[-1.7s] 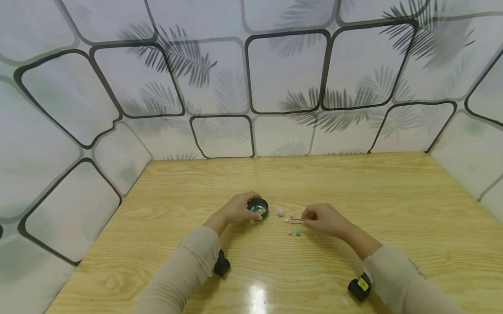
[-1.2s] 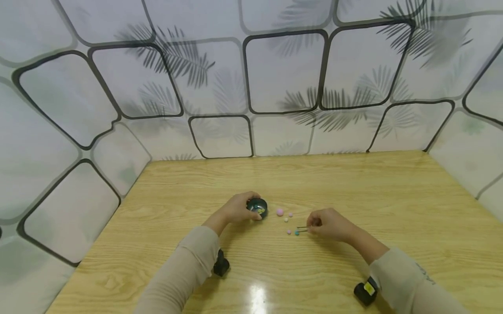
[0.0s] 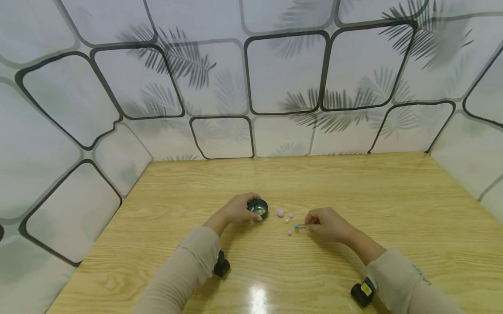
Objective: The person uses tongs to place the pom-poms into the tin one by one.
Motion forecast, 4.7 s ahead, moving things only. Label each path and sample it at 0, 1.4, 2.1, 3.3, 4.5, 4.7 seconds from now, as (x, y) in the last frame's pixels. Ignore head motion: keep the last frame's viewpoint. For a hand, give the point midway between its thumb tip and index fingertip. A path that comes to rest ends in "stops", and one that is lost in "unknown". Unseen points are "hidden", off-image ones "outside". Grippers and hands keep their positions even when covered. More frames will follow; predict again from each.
metal tweezers: (303, 226) (274, 208) (267, 204) (282, 205) (298, 228) (299, 229)
teal pom-pom: (296, 226) (267, 207) (260, 205) stops
right hand: (306, 226) (276, 209) (270, 205) (284, 207) (301, 228) (302, 230)

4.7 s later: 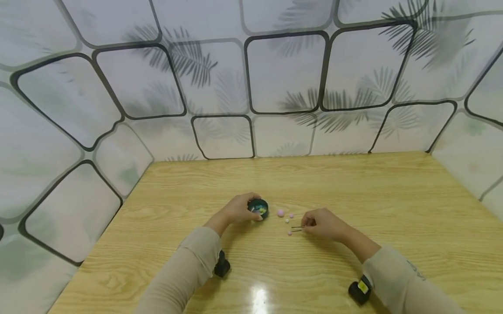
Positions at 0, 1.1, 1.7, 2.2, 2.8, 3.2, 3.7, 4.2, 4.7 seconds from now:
metal tweezers: (299, 229) (293, 218) (280, 207) (272, 206) (269, 207) (275, 204) (285, 205) (297, 207) (299, 213)
small pink pom-pom: (289, 233) (286, 219) (274, 208) (265, 207) hidden hidden hidden hidden hidden
right hand: (302, 229) (296, 219) (283, 209) (275, 206) (271, 206) (277, 204) (288, 206) (301, 209) (303, 215)

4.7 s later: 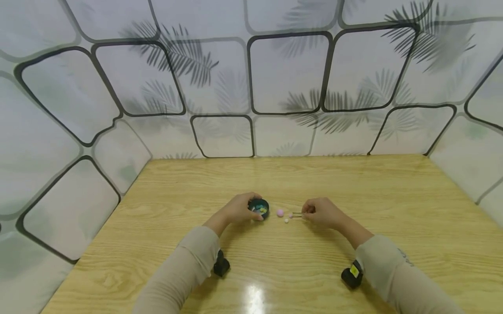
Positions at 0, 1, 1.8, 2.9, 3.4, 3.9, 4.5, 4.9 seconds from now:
metal tweezers: (299, 215) (297, 214) (278, 205) (268, 205) (278, 206) (291, 212) (294, 220) (294, 221)
small pink pom-pom: (290, 215) (291, 214) (271, 204) (262, 209) hidden hidden hidden hidden
right hand: (302, 216) (300, 214) (281, 206) (271, 207) (281, 207) (294, 213) (297, 220) (296, 221)

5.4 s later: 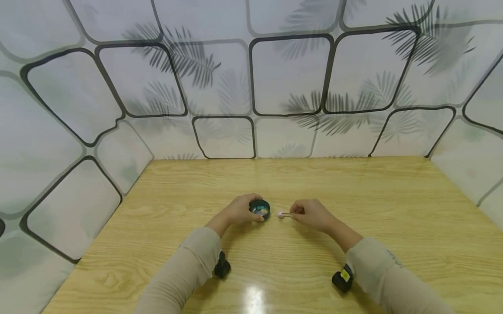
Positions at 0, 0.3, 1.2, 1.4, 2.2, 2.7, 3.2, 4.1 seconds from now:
metal tweezers: (288, 215) (280, 210) (269, 208) (268, 209) (276, 206) (285, 209) (288, 212) (288, 213)
small white pom-pom: (280, 215) (273, 210) (260, 208) hidden hidden hidden hidden hidden
right hand: (290, 215) (282, 212) (270, 210) (270, 210) (278, 208) (287, 211) (291, 214) (291, 214)

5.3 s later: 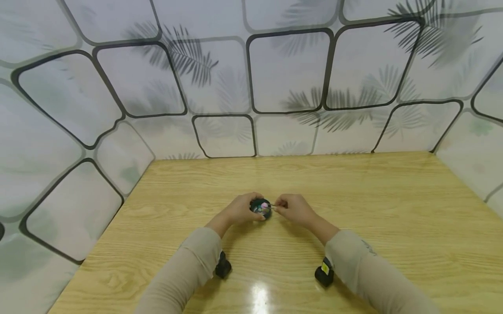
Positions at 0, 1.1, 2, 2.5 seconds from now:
metal tweezers: (273, 206) (274, 208) (297, 208) (303, 208)
right hand: (274, 208) (277, 209) (300, 209) (306, 210)

